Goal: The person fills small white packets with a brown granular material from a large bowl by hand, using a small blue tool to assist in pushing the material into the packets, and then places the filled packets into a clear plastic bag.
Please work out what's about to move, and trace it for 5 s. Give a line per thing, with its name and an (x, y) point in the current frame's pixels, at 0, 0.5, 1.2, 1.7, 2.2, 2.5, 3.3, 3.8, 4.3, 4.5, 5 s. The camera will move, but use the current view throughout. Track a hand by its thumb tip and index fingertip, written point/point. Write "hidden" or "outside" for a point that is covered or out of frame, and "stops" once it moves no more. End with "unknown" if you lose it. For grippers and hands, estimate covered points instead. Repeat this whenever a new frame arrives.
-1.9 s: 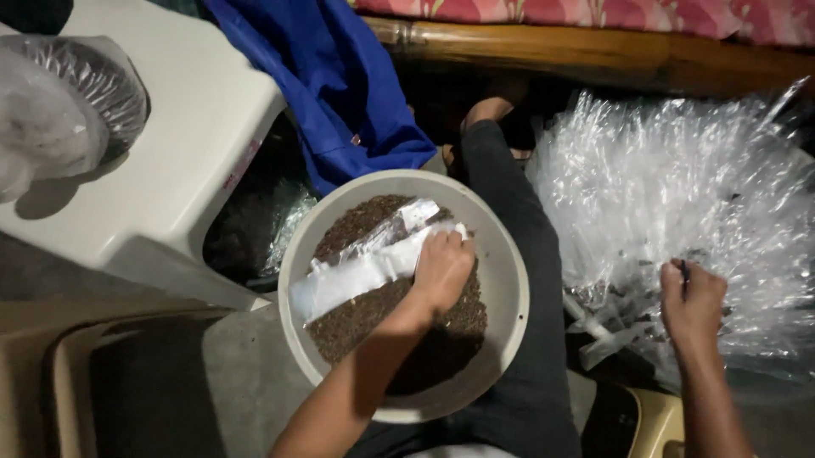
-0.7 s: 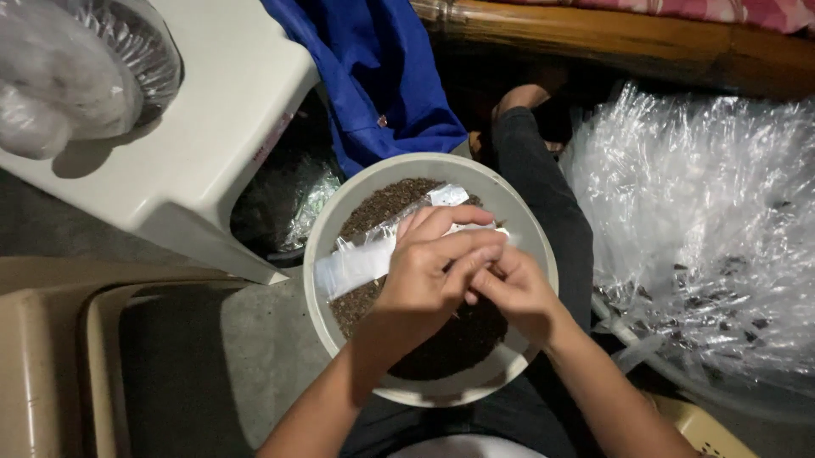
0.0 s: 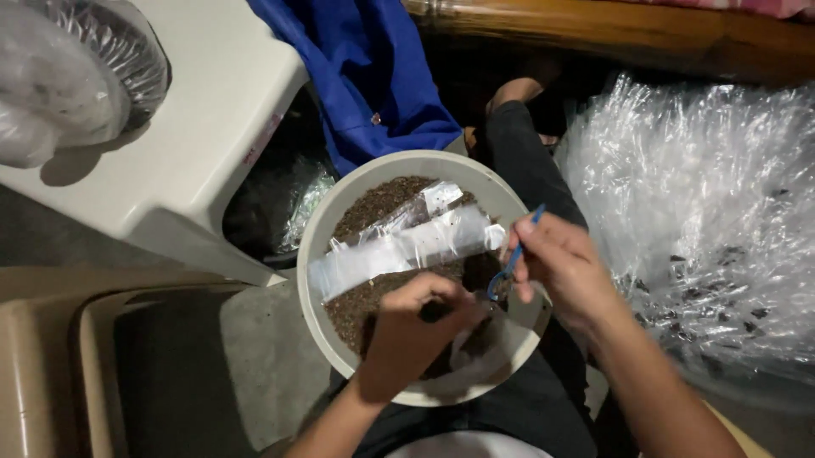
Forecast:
small clear plastic packet: (471, 333) (471, 245) (466, 275) (475, 284) (468, 244) (587, 266) hidden hidden hidden hidden hidden
small clear plastic packet: hidden hidden hidden hidden hidden hidden (474, 268) (489, 314) (481, 254) (517, 263) (479, 310)
left hand: (480, 309)/(466, 307) (488, 232)/(469, 224) (457, 269)/(470, 255) (473, 286)/(477, 273) (452, 224)/(456, 226) (484, 194)/(492, 193) (486, 264)/(473, 257) (485, 318)/(469, 309) (513, 236)/(491, 219) (513, 306)/(507, 255) (453, 301)/(471, 297)
right hand: (513, 234)/(504, 252) (445, 294)/(444, 288) (478, 302)/(464, 279) (481, 276)/(480, 275) (482, 281)/(476, 288) (600, 280)/(596, 277) (463, 267)/(445, 273) (510, 239)/(502, 260) (451, 296)/(443, 275) (537, 258)/(524, 265) (496, 329)/(482, 289)

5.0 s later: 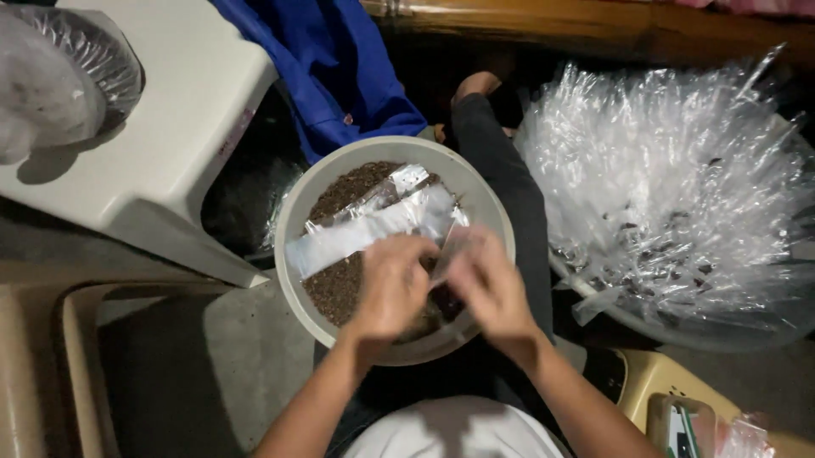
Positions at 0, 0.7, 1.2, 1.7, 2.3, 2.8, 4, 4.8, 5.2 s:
small blue scoop: hidden (473, 255) (524, 249) (567, 245) (427, 255) (498, 194) (540, 193) (485, 245) (494, 236)
small clear plastic packet: (444, 265) (431, 277) (506, 209) hidden hidden hidden hidden hidden hidden
small clear plastic packet: hidden hidden hidden (457, 220) (395, 255) (450, 235) (465, 204) (433, 246) (459, 250)
left hand: (420, 259)/(437, 254) (446, 275)/(442, 262) (420, 147)/(427, 144) (461, 214)/(463, 213) (383, 206)/(342, 195) (468, 249)/(450, 231) (431, 209)/(435, 212) (442, 237)/(444, 233) (457, 259)/(456, 241)
right hand: (459, 277)/(447, 248) (443, 266)/(446, 268) (537, 240)/(533, 237) (603, 207)/(576, 215) (416, 265)/(415, 270) (486, 190)/(488, 207) (500, 195)/(498, 198) (456, 249)/(452, 246) (466, 235)/(465, 233)

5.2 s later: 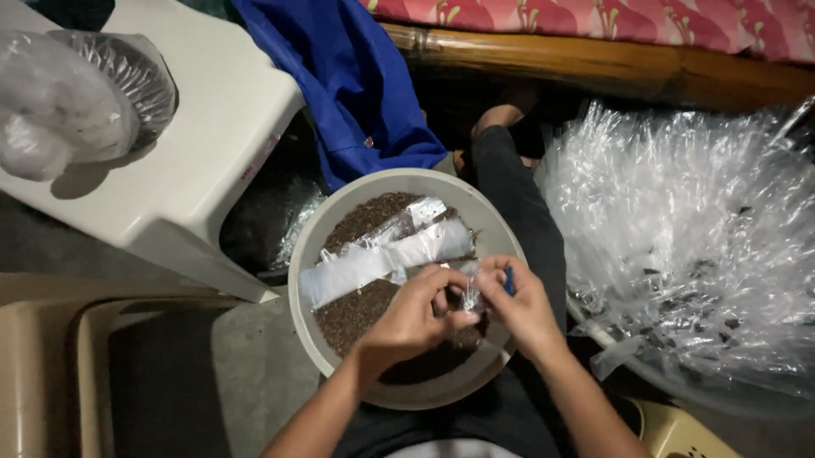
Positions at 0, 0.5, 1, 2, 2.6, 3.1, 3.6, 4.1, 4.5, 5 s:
small blue scoop: (508, 280) (528, 290) (548, 301) (491, 256) hidden hidden (476, 247) (480, 317) hidden hidden
small clear plastic packet: (471, 294) (551, 268) hidden hidden hidden hidden hidden hidden hidden hidden
small clear plastic packet: hidden hidden (466, 253) (468, 228) (451, 266) (483, 245) (461, 251) (434, 323) (404, 274) (658, 270)
left hand: (469, 305)/(469, 287) (453, 206)/(456, 199) (478, 260)/(481, 257) (467, 309)/(450, 293) (465, 243)/(448, 231) (430, 257)/(440, 268) (451, 284)/(461, 281) (434, 303)/(433, 295) (381, 253)/(389, 254) (435, 307)/(428, 286)
right hand: (479, 276)/(478, 273) (565, 294)/(563, 294) (585, 258)/(556, 267) (489, 243)/(481, 256) (435, 284)/(437, 254) (518, 227)/(521, 231) (466, 243)/(465, 252) (457, 309)/(458, 315) (433, 318)/(434, 331) (649, 280)/(652, 283)

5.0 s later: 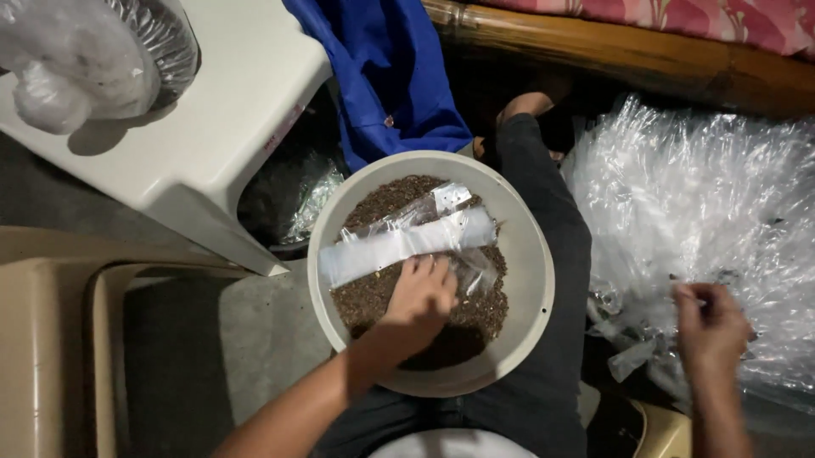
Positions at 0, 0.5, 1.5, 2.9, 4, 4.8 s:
small blue scoop: hidden hidden hidden (599, 245) (531, 287) (540, 285)
small clear plastic packet: (470, 272) (455, 306) (495, 249) (515, 243) (485, 288) (633, 260)
left hand: (456, 297)/(449, 275) (421, 265)/(425, 262) (517, 256)/(503, 247) (468, 259)/(471, 267) (492, 289)/(491, 276) (497, 210)/(497, 203)
right hand: (676, 287)/(679, 290) (669, 267)/(694, 256) (478, 261)/(473, 261) (560, 234)/(552, 245) (495, 285)/(495, 283) (638, 288)/(634, 286)

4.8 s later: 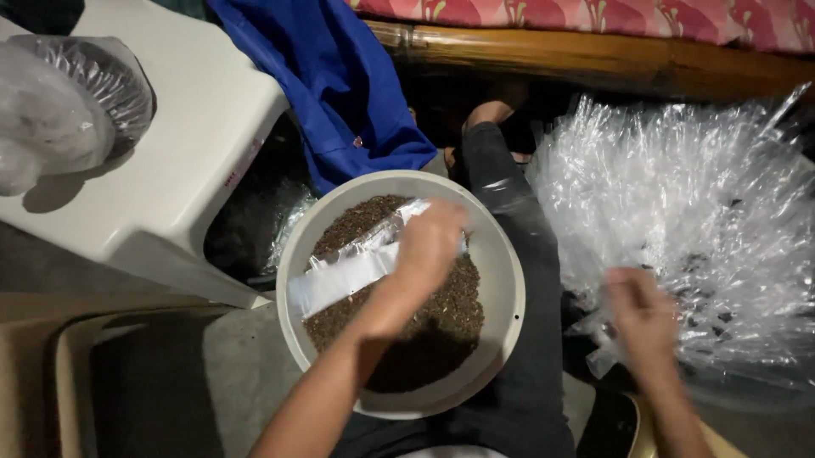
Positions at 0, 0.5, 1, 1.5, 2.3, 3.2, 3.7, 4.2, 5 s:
small blue scoop: (509, 290) (514, 288) (432, 300) (518, 244) hidden (477, 306) hidden hidden hidden
small clear plastic packet: hidden (457, 261) (410, 307) (459, 282) (400, 269) (441, 309) (421, 261) (665, 262) hidden
left hand: (458, 221)/(459, 213) (458, 259)/(458, 254) (402, 268)/(363, 261) (466, 306)/(453, 285) (386, 255)/(400, 253) (424, 298)/(433, 302) (358, 190)/(363, 196) (363, 261)/(370, 245) (456, 255)/(461, 254)
right hand: (606, 282)/(603, 280) (539, 256)/(514, 250) (424, 304)/(428, 311) (511, 243)/(490, 251) (462, 305)/(455, 300) (463, 308)/(466, 318) (476, 321)/(478, 329) (669, 274)/(675, 265) (651, 240)/(627, 238)

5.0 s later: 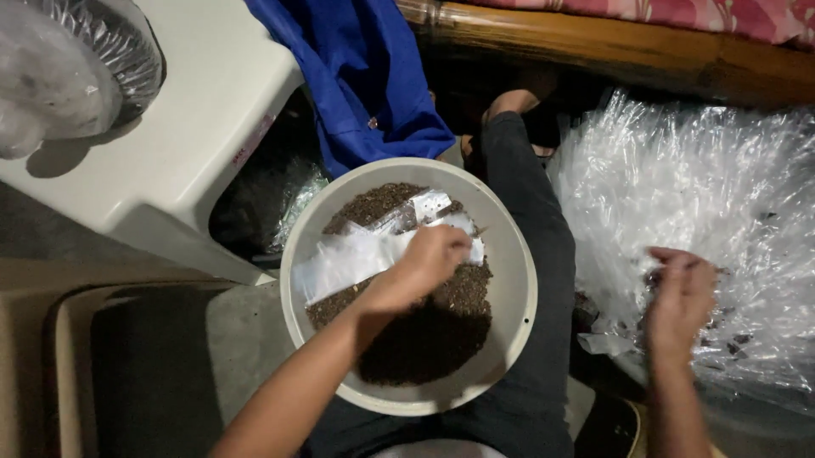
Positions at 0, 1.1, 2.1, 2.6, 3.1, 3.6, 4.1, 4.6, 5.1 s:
small blue scoop: hidden (487, 281) (473, 290) (468, 293) (484, 295) (472, 290) (461, 284) (457, 268) hidden
small clear plastic packet: (466, 249) (457, 326) (413, 295) (440, 275) (447, 307) (665, 276) hidden hidden hidden
small clear plastic packet: hidden hidden hidden hidden hidden (475, 253) (469, 253) (405, 317) (478, 271)
left hand: (466, 256)/(472, 254) (474, 328)/(452, 302) (418, 259)/(427, 241) (434, 281)/(441, 272) (453, 283)/(456, 279) (464, 247)/(484, 237) (468, 251)/(473, 247) (426, 300)/(395, 292) (485, 284)/(469, 260)
right hand: (677, 258)/(650, 253) (495, 257)/(480, 276) (444, 336)/(438, 341) (450, 291)/(452, 295) (463, 284)/(458, 278) (664, 290)/(663, 289) (492, 263)/(484, 255) (443, 281)/(443, 290) (496, 269)/(485, 251)

